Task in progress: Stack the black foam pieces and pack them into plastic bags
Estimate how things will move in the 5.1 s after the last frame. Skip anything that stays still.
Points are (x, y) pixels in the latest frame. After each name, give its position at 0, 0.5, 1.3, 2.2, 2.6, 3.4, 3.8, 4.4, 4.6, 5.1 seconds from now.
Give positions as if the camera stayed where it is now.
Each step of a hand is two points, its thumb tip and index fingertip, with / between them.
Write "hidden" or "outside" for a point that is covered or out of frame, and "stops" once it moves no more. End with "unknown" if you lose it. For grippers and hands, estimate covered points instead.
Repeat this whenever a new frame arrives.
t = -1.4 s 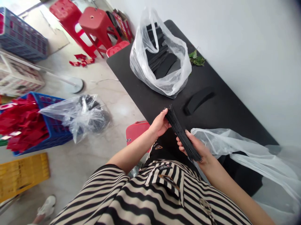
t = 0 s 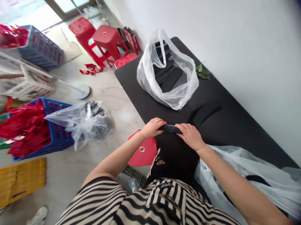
stack of black foam pieces: (170, 129) (171, 129) (172, 129) (172, 130) (173, 130) (171, 130) (184, 134) (242, 166) (246, 174) (251, 183)
left hand: (164, 132)/(168, 124) (162, 131)/(166, 124) (167, 132)/(168, 124) (165, 133)/(166, 125) (165, 131)/(165, 123) (168, 132)/(167, 126) (181, 136)/(185, 129) (226, 137)/(225, 135) (243, 142)/(244, 143) (258, 157)/(253, 155)
right hand: (178, 133)/(176, 125) (183, 133)/(181, 124) (178, 134)/(180, 123) (179, 135)/(181, 126) (182, 135)/(181, 126) (173, 142)/(176, 124) (186, 144)/(186, 137) (254, 155)/(232, 156) (262, 163)/(241, 159) (272, 175)/(252, 160)

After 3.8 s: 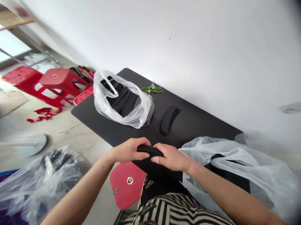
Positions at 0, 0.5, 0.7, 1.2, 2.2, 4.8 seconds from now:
stack of black foam pieces: (149, 150) (196, 157) (199, 163) (205, 168) (210, 179) (195, 186)
left hand: (146, 154)/(149, 146) (175, 139)/(178, 137) (186, 138)/(191, 138) (199, 145)/(199, 144) (207, 157)/(204, 152) (183, 149)/(187, 145)
right hand: (153, 159)/(153, 152) (199, 144)/(188, 152) (204, 148)/(194, 152) (212, 155)/(200, 148) (218, 165)/(203, 163) unknown

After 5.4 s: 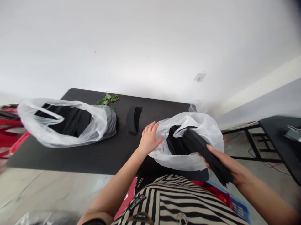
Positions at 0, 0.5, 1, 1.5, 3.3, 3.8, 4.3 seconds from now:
stack of black foam pieces: (208, 156) (231, 127) (207, 142) (198, 129) (202, 130) (205, 124) (209, 124)
white plastic bag of foam pieces: (186, 141) (184, 138) (190, 131) (205, 137) (202, 133) (195, 138) (195, 138)
left hand: (164, 137)/(161, 123) (195, 114)/(197, 98) (219, 92)/(220, 98) (246, 92)/(262, 100) (219, 99)/(221, 106) (186, 127)/(184, 119) (186, 125)/(183, 118)
right hand: (207, 145)/(201, 151) (239, 124)/(221, 123) (211, 137)/(206, 137) (196, 118)/(194, 119) (199, 122)/(197, 121) (206, 112)/(203, 112) (209, 119)/(210, 117)

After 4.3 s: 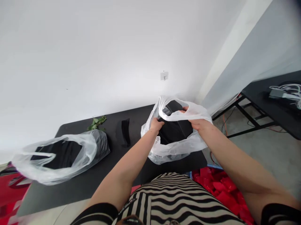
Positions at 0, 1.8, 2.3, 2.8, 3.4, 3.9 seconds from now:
stack of black foam pieces: (180, 116) (202, 126) (205, 109) (211, 137) (218, 132) (223, 145)
white plastic bag of foam pieces: (175, 131) (178, 131) (181, 127) (177, 130) (179, 132) (179, 132)
left hand: (166, 123)/(162, 117) (157, 136)/(161, 132) (165, 167)/(172, 166) (154, 128)/(162, 122) (164, 134)/(167, 138) (162, 130)/(166, 133)
right hand: (177, 112)/(180, 109) (188, 116)/(186, 118) (200, 106)/(193, 110) (201, 128)/(202, 130) (212, 125)/(209, 126) (211, 136)/(207, 137)

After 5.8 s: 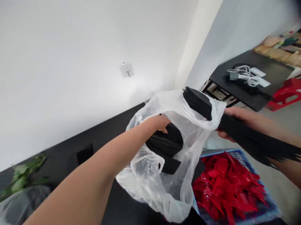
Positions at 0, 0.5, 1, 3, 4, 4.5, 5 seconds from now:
stack of black foam pieces: (235, 128) (226, 141) (218, 154) (152, 182) (161, 166) (181, 127) (187, 134)
white plastic bag of foam pieces: (167, 153) (167, 153) (167, 153) (167, 153) (167, 153) (173, 148) (178, 152)
left hand: (167, 132)/(171, 124) (165, 140)/(171, 134) (161, 158)/(166, 147) (125, 164)/(135, 165) (136, 154)/(137, 148) outside outside

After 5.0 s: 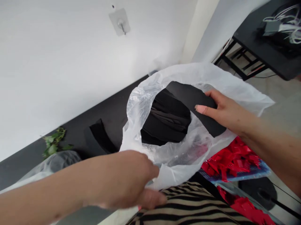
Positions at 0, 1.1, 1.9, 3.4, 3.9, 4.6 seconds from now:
stack of black foam pieces: (197, 105) (204, 93) (210, 88) (220, 92) (211, 90) (200, 86)
white plastic bag of foam pieces: (183, 125) (177, 127) stops
left hand: (164, 188)/(154, 182) (175, 124)/(171, 124) (178, 108)/(180, 100) (175, 110)/(180, 106) (175, 109)/(180, 106) (178, 109)/(182, 104)
right hand: (197, 106)/(199, 102) (206, 93)/(208, 87) (212, 88)/(215, 81) (215, 89)/(215, 91) unknown

